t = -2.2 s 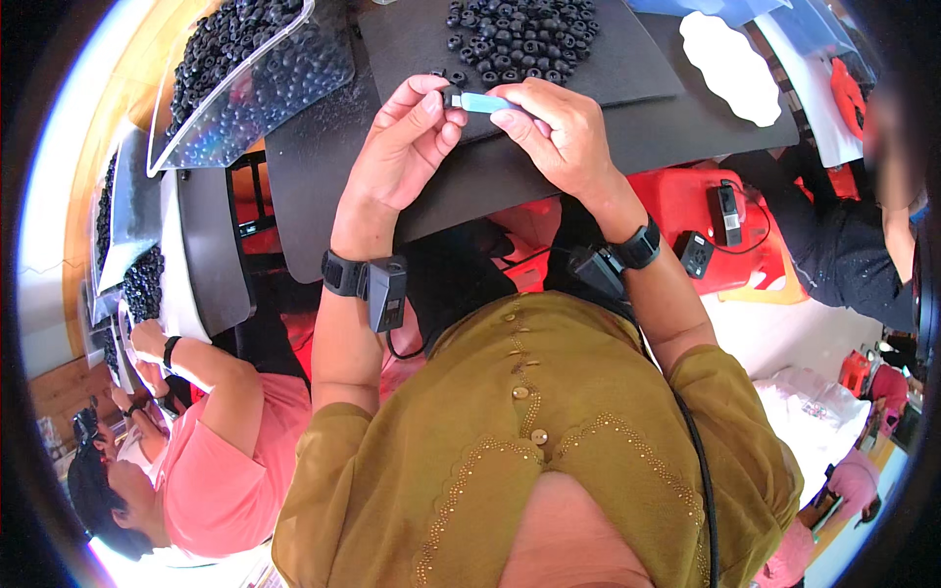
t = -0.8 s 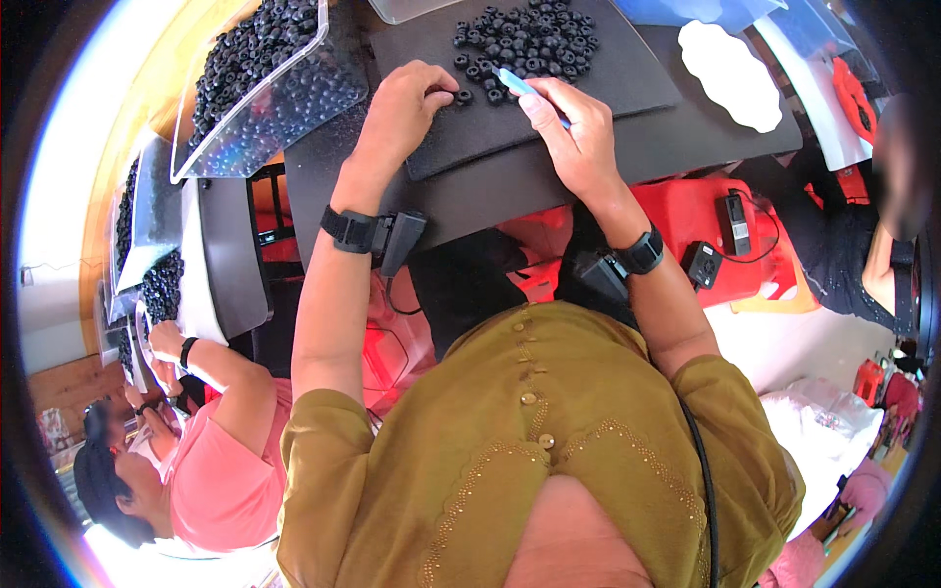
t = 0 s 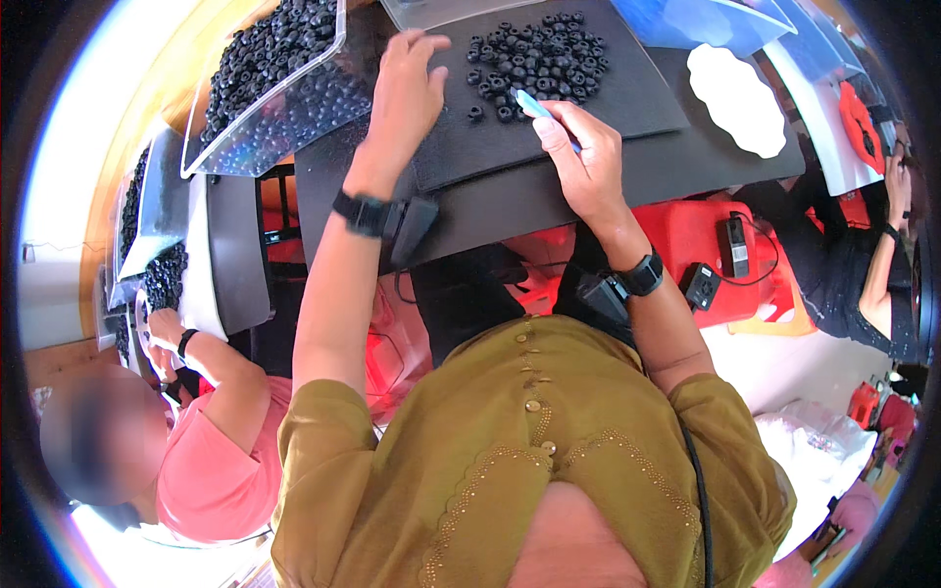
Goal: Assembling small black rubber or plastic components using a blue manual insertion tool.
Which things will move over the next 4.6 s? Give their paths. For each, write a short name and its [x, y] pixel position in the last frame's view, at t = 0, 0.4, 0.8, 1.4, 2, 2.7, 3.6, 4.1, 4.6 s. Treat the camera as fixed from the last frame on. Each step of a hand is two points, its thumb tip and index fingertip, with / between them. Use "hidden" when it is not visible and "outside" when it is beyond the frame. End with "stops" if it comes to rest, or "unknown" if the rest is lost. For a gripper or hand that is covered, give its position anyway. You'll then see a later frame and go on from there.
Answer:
blue hand tool: [538, 112] [533, 112] [531, 114] [534, 118] [525, 119] [533, 112] [537, 111] [546, 117] [515, 118]
small black rubber ring: [437, 69] [426, 52] hidden hidden hidden [455, 76] [480, 102] [507, 131] [471, 97]
left hand: [437, 62]/[437, 42] [472, 102]/[472, 89] [423, 47]/[430, 38] [417, 34]/[430, 29] [400, 26]/[413, 16] [448, 80]/[452, 60] [466, 110]/[475, 87] [495, 134]/[498, 119] [451, 102]/[468, 85]
right hand: [536, 122]/[536, 112] [533, 120]/[533, 112] [533, 123]/[534, 116] [532, 124]/[533, 115] [527, 126]/[527, 116] [533, 118]/[533, 113] [516, 121]/[523, 90] [516, 131]/[521, 121] [515, 130]/[518, 115]

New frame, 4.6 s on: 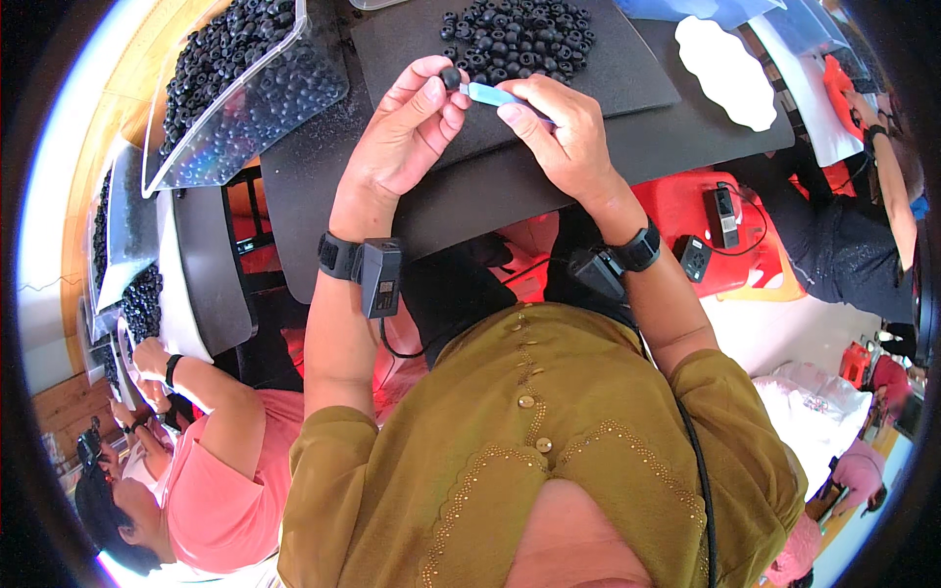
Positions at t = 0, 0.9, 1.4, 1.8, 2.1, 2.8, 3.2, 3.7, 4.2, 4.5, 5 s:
blue hand tool: [500, 98] [497, 96] [541, 63] [519, 84] [513, 108] [532, 86] [550, 96] [553, 77] [551, 79] [524, 96] [501, 104]
small black rubber ring: [450, 78] [453, 80] [451, 85] [440, 79] [483, 114] [495, 126] [232, 4] hidden hidden hidden hidden
small black rubber ring: hidden hidden hidden hidden hidden hidden hidden [446, 55] [428, 79] [437, 83] [445, 89]
left hand: [428, 84]/[445, 64] [432, 88]/[444, 69] [434, 91]/[445, 78] [420, 86]/[432, 75] [459, 103]/[467, 103] [480, 127]/[480, 115] [255, 34]/[240, 16] [447, 61]/[457, 40] [424, 79]/[424, 63] [422, 87]/[433, 70] [423, 94]/[436, 71]
right hand: [501, 111]/[503, 94] [499, 107]/[500, 93] [537, 73]/[532, 67] [511, 98]/[514, 71] [496, 121]/[499, 88] [508, 106]/[504, 103] [524, 96]/[523, 87] [528, 81]/[527, 70] [523, 84]/[525, 77] [509, 103]/[509, 83] [499, 114]/[499, 95]

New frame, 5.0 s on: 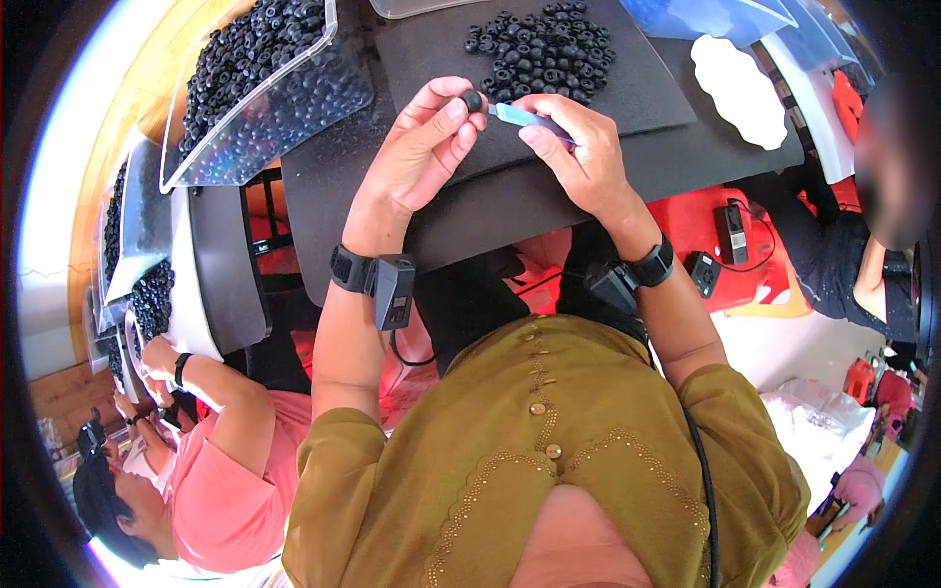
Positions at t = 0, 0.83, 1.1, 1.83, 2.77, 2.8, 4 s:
blue hand tool: [525, 119] [515, 122] [515, 121] [552, 97] [553, 114] [560, 108] [523, 114]
small black rubber ring: [470, 101] [475, 107] [473, 107] [470, 103] [518, 147] [511, 140] [468, 98]
left hand: [449, 105]/[462, 84] [455, 107]/[467, 95] [454, 108]/[466, 97] [448, 103]/[465, 96] [501, 133]/[506, 139] [495, 126]/[503, 132] [446, 99]/[465, 82]
right hand: [523, 129]/[523, 110] [521, 132]/[520, 120] [520, 130]/[519, 119] [545, 106]/[544, 91] [526, 147]/[527, 149] [530, 139]/[530, 141] [527, 127]/[524, 112]

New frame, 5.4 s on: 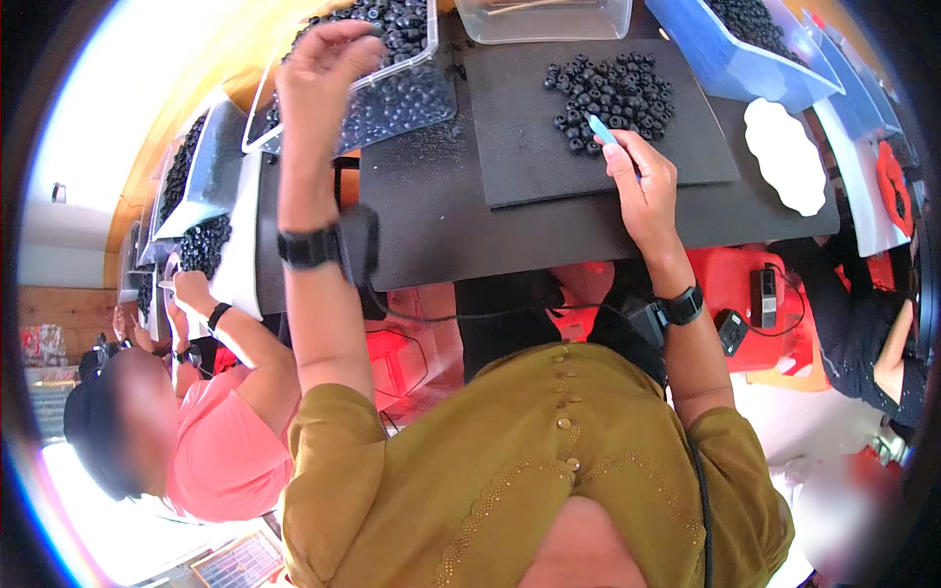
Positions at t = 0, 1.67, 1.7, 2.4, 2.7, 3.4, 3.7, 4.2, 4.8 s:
blue hand tool: [607, 137] [583, 151] [583, 152] [582, 151] [581, 151] [609, 147] [602, 162] [621, 145] [586, 152]
small black rubber ring: hidden [548, 126] [549, 126] [548, 130] [549, 135] [550, 131] [577, 167] [584, 169] [544, 128]
left hand: [388, 54]/[386, 36] [527, 126]/[544, 112] [529, 125]/[544, 113] [529, 129]/[545, 119] [543, 141]/[554, 134] [536, 128]/[550, 124] [565, 151]/[575, 154] [567, 160]/[576, 150] [528, 124]/[539, 114]
right hand: [609, 147]/[607, 141] [587, 160]/[587, 146] [587, 160]/[586, 147] unknown

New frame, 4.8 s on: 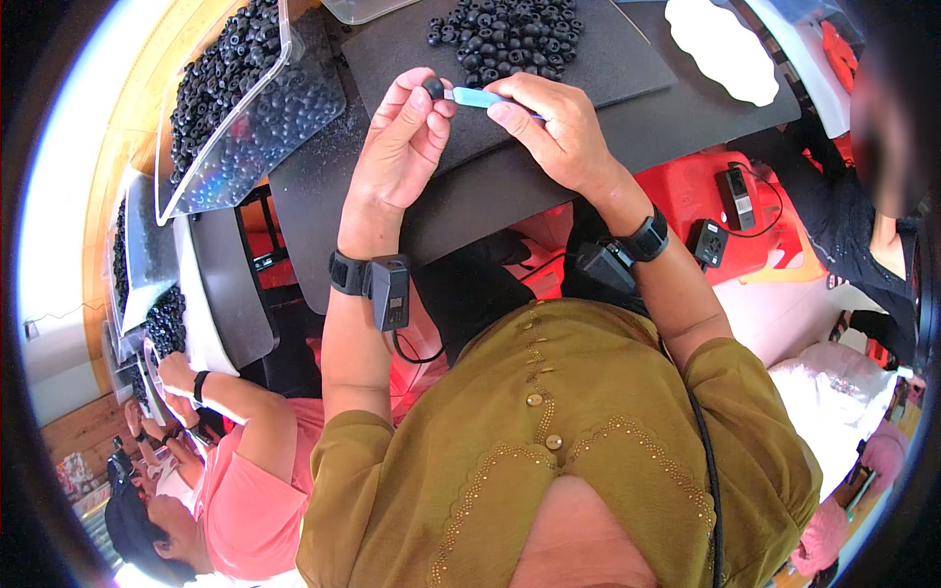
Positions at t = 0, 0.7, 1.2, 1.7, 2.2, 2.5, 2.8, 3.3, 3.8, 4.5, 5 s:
blue hand tool: [487, 100] [481, 101] [517, 72] [536, 60] [532, 49] [532, 37] [521, 41] [519, 37] [513, 37] [504, 37] [501, 51]
small black rubber ring: [432, 90] [435, 92] [490, 129] hidden hidden hidden hidden hidden hidden hidden hidden
small black rubber ring: hidden hidden hidden hidden hidden [436, 82] [435, 91] [429, 80] [425, 75] [432, 78] [414, 56]
left hand: [412, 93]/[422, 77] [418, 94]/[425, 82] [463, 123]/[468, 113] [326, 64]/[320, 37] [486, 101]/[478, 63] [457, 88]/[447, 55] [446, 96]/[442, 79] [426, 89]/[428, 73] [425, 82]/[426, 67] [437, 90]/[433, 66] [398, 60]/[408, 44]
right hand: [495, 110]/[492, 99] [488, 115]/[490, 100] [516, 82]/[512, 72] [536, 70]/[528, 66] [537, 63]/[526, 62] [537, 50]/[527, 54] [529, 55]/[521, 57] [526, 50]/[518, 47] [522, 51]/[514, 51] [518, 54]/[508, 54] [514, 66]/[505, 69]

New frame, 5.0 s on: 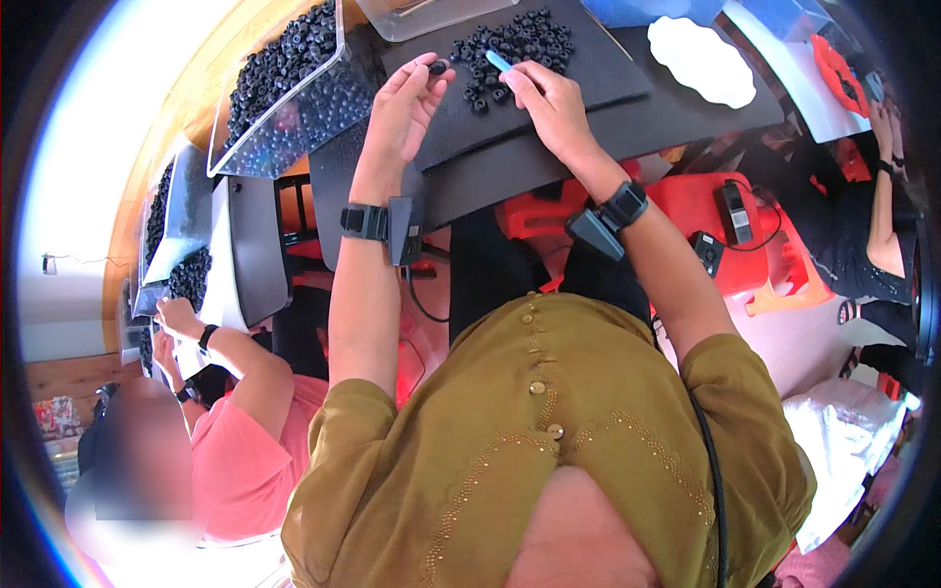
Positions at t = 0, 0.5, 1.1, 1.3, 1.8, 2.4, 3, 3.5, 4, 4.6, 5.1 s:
blue hand tool: [503, 65] [504, 79] [500, 81] [498, 72] [481, 69] [490, 81] [484, 84] [484, 83] [485, 72] [481, 61] [491, 67]
small black rubber ring: [437, 68] [440, 68] [454, 71] [451, 72] [429, 65] [448, 73] [452, 73] [454, 74] [469, 86] [458, 82] [459, 88]
left hand: [423, 69]/[433, 58] [429, 73]/[437, 56] [437, 78]/[447, 62] [433, 81]/[444, 63] [414, 72]/[424, 56] [434, 78]/[441, 60] [434, 77]/[445, 63] [437, 78]/[451, 67] [456, 88]/[466, 82] [439, 88]/[448, 75] [443, 86]/[457, 78]
right hand: [511, 75]/[507, 80] [506, 86]/[506, 83] [501, 90]/[501, 80] [496, 84]/[499, 74] [467, 82]/[477, 62] [493, 89]/[494, 76] [490, 92]/[493, 82] [489, 92]/[494, 82] [496, 82]/[500, 75] [460, 87]/[461, 71] [468, 80]/[462, 82]

